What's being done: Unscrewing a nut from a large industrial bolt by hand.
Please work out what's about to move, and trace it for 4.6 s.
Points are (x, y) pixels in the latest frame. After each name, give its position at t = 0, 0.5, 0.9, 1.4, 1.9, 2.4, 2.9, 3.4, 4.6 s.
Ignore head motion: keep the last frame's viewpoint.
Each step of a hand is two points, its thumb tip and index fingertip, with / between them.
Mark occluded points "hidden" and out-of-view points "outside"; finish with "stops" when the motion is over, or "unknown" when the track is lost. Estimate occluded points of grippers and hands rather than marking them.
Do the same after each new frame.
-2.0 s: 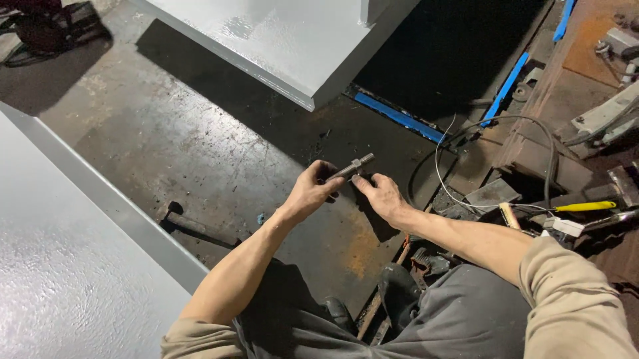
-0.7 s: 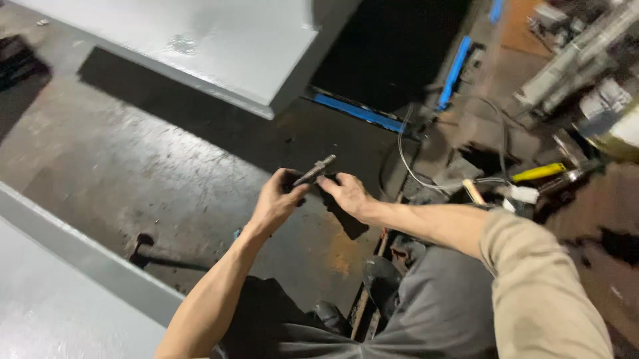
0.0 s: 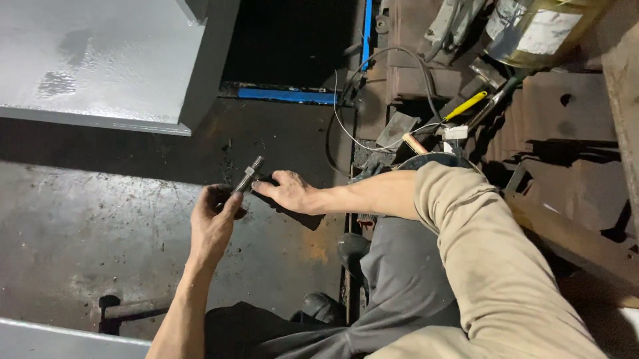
large steel bolt with hex nut: (247, 177) (247, 177) (249, 177) (247, 177) (247, 180) (249, 185) stops
left hand: (236, 194)/(233, 193) (239, 194)/(234, 191) (239, 195)/(237, 194) (234, 193)/(237, 197) (238, 192)/(234, 190) (243, 197)/(241, 199) (244, 197)/(245, 205) (249, 205)/(236, 198) (242, 198)/(245, 202)
right hand: (253, 186)/(276, 195) (254, 187)/(278, 196) (254, 185)/(274, 196) (253, 186)/(272, 195) (256, 185)/(270, 197) (259, 190)/(276, 202) (261, 190)/(279, 202) (265, 192)/(285, 203) (260, 190)/(276, 201)

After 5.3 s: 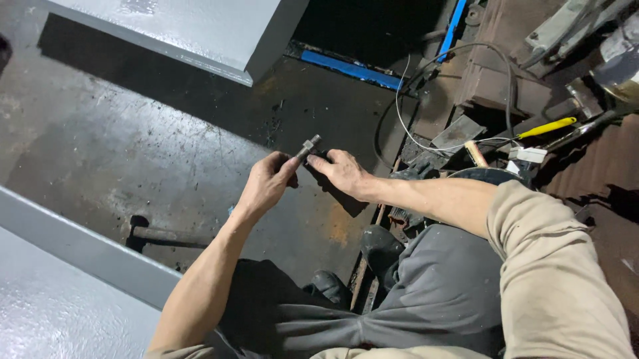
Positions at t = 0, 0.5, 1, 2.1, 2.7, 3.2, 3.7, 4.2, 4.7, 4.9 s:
left hand: (295, 159)/(294, 170) (301, 165)/(292, 165) (293, 156)/(295, 168) (303, 163)/(293, 164) (303, 159)/(291, 156) (296, 154)/(298, 168) stops

